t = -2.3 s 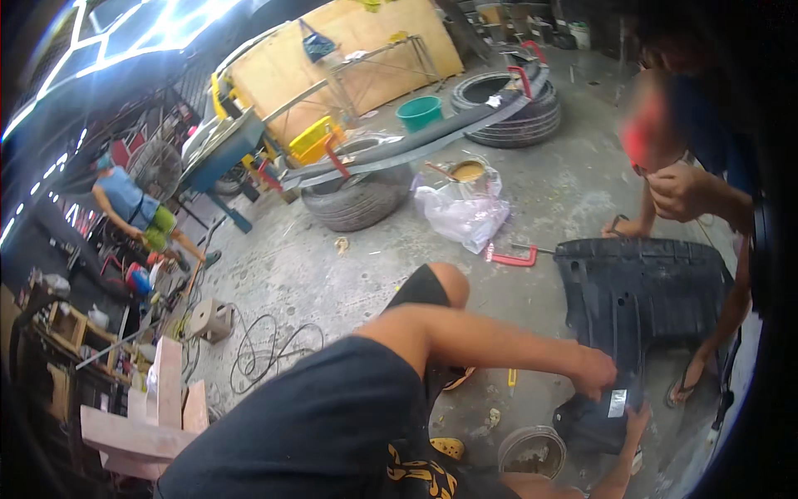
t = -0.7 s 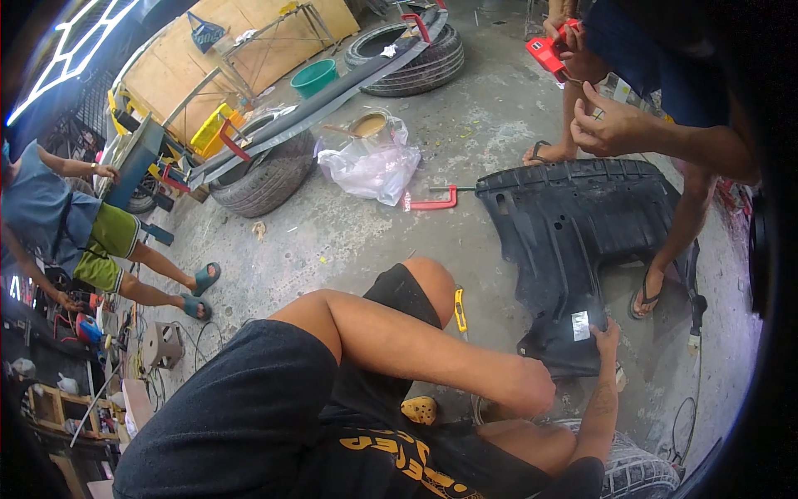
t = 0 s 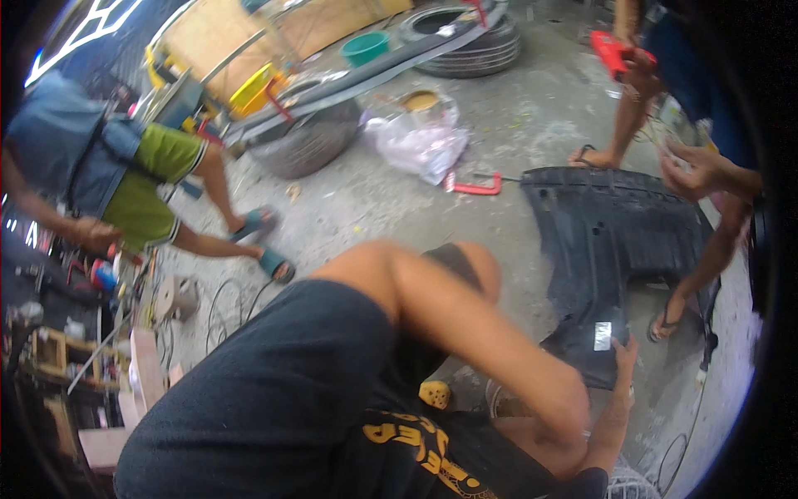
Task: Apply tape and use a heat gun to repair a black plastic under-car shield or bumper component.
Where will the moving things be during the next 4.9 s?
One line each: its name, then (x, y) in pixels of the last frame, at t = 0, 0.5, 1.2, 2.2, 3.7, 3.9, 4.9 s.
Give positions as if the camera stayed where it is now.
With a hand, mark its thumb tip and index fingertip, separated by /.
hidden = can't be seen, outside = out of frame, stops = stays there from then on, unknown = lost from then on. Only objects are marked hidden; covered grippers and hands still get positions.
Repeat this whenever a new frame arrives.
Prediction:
black plastic under-car shield: (608, 243) (581, 211) (604, 252) (595, 257) (599, 267) stops
left hand: (537, 425)/(541, 419) (538, 450)/(558, 426) (566, 453)/(574, 447) (528, 395)/(535, 388) (553, 303)/(554, 298) stops

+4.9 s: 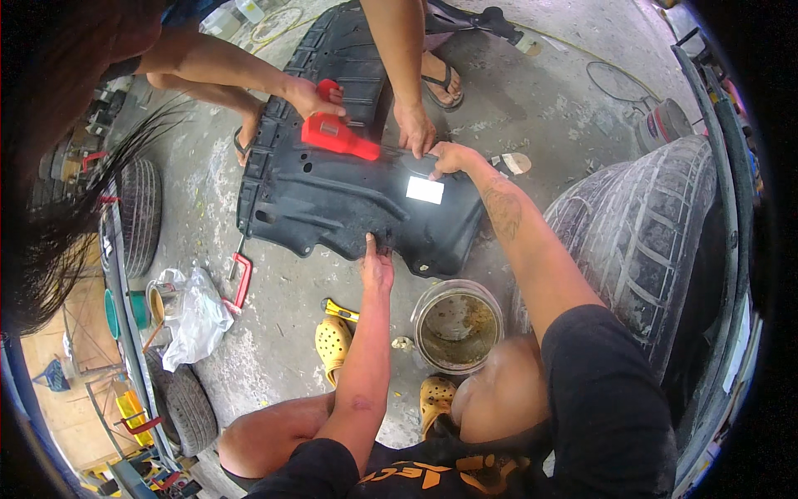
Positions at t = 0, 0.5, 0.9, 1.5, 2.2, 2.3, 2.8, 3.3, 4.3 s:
black plastic under-car shield: (349, 168) (345, 173) (345, 172) (342, 161) (341, 161) (340, 160) (335, 154) (334, 153) (344, 159)

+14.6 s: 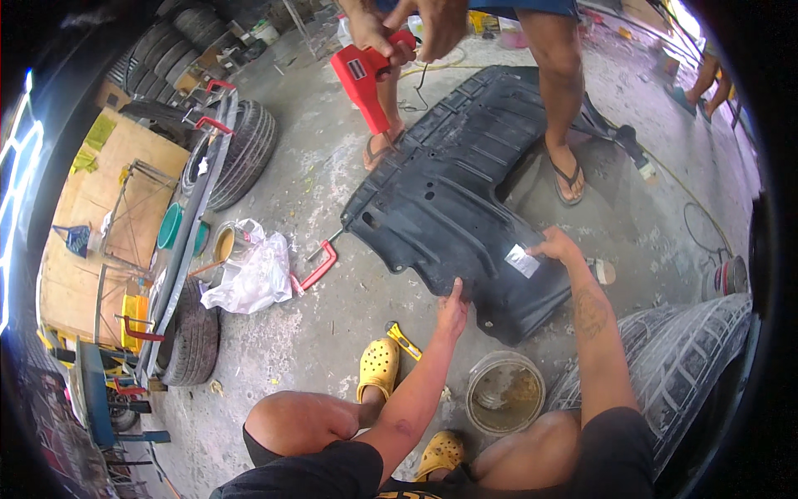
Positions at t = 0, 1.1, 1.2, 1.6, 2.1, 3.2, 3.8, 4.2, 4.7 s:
black plastic under-car shield: (461, 200) (415, 216) (419, 202) (381, 261) stops
left hand: (457, 280)/(458, 273) (343, 308)/(343, 308) (317, 337)/(317, 336) (270, 418)/(273, 418) outside outside outside outside outside
right hand: (526, 254)/(541, 232) (517, 226)/(517, 218) (504, 253)/(502, 240) (438, 299)/(435, 291) (120, 419)/(136, 419) (103, 442)/(109, 444) outside outside outside

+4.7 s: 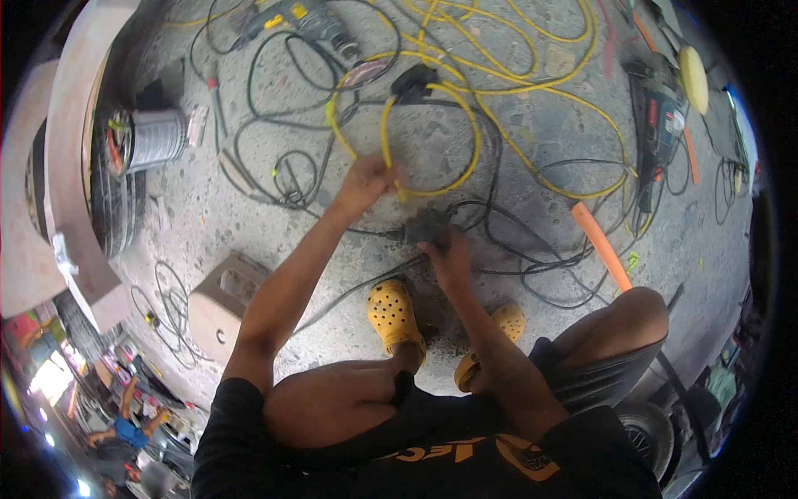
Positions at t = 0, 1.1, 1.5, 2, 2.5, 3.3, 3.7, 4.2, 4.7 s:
black extension socket block: (426, 227) (416, 242) (414, 236) (413, 230) (417, 243) (487, 230) (483, 259) (521, 230) (482, 291)
dark extension cord with yellow end: (362, 284) (412, 276) (350, 266) (185, 206) (164, 259) (186, 322) stops
left hand: (405, 163)/(402, 170) (378, 242)/(378, 231) (321, 250)/(338, 247) (194, 230)/(201, 225) (151, 271)/(158, 261) (462, 278)/(528, 195) (459, 305)/(504, 220) (480, 243)/(467, 206) (466, 303)/(443, 262)
right hand: (425, 244)/(445, 239) (409, 302)/(409, 293) (319, 264)/(313, 243) (453, 234)/(452, 199) (429, 261)/(426, 225) (470, 257)/(481, 225) (478, 295)/(483, 251) (532, 250)/(516, 203) (492, 293)/(469, 241)

